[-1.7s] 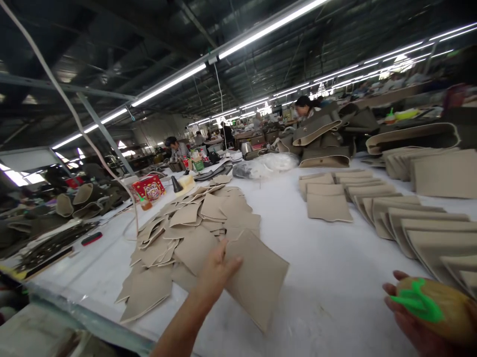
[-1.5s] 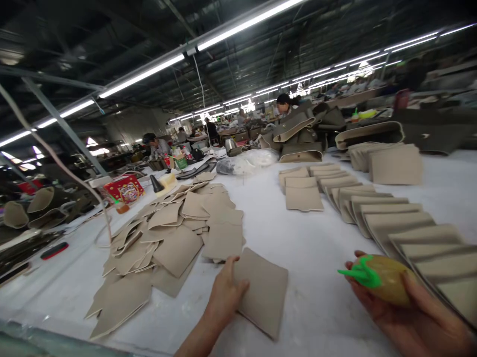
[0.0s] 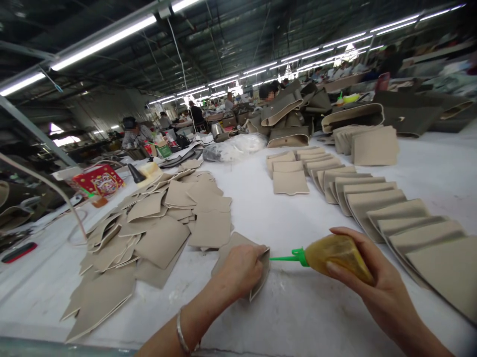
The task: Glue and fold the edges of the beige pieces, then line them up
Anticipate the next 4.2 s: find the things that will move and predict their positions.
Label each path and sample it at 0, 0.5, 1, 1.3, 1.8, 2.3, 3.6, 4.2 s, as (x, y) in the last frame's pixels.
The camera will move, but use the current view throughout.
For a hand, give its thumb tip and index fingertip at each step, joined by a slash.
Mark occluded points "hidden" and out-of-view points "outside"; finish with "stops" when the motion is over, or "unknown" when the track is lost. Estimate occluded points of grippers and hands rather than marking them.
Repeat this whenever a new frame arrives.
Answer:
amber glue bottle with green nozzle: (334, 258) (312, 251) (312, 256) (315, 252) (320, 255) (321, 258) (316, 286) (321, 285)
right hand: (327, 260)/(333, 234) (303, 255)/(307, 230) (304, 261)/(307, 236) (306, 254)/(310, 233) (310, 256)/(315, 235) (312, 257)/(316, 237) (312, 280)/(314, 257) (316, 287)/(319, 261)

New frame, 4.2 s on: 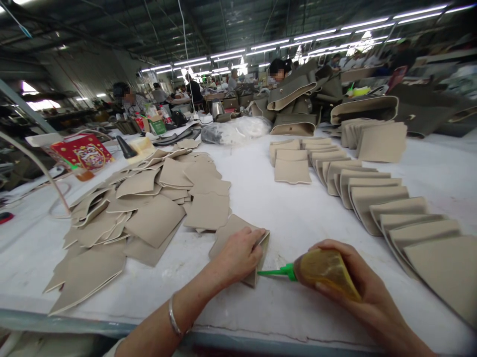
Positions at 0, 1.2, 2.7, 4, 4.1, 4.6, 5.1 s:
amber glue bottle with green nozzle: (323, 272) (322, 278) (325, 250) (323, 249) (324, 252) (326, 292) (333, 268)
right hand: (318, 273)/(321, 249) (318, 280)/(320, 254) (319, 255)/(326, 232) (317, 248)/(326, 231) (317, 252)/(326, 234) (325, 283)/(327, 268) (326, 261)/(329, 247)

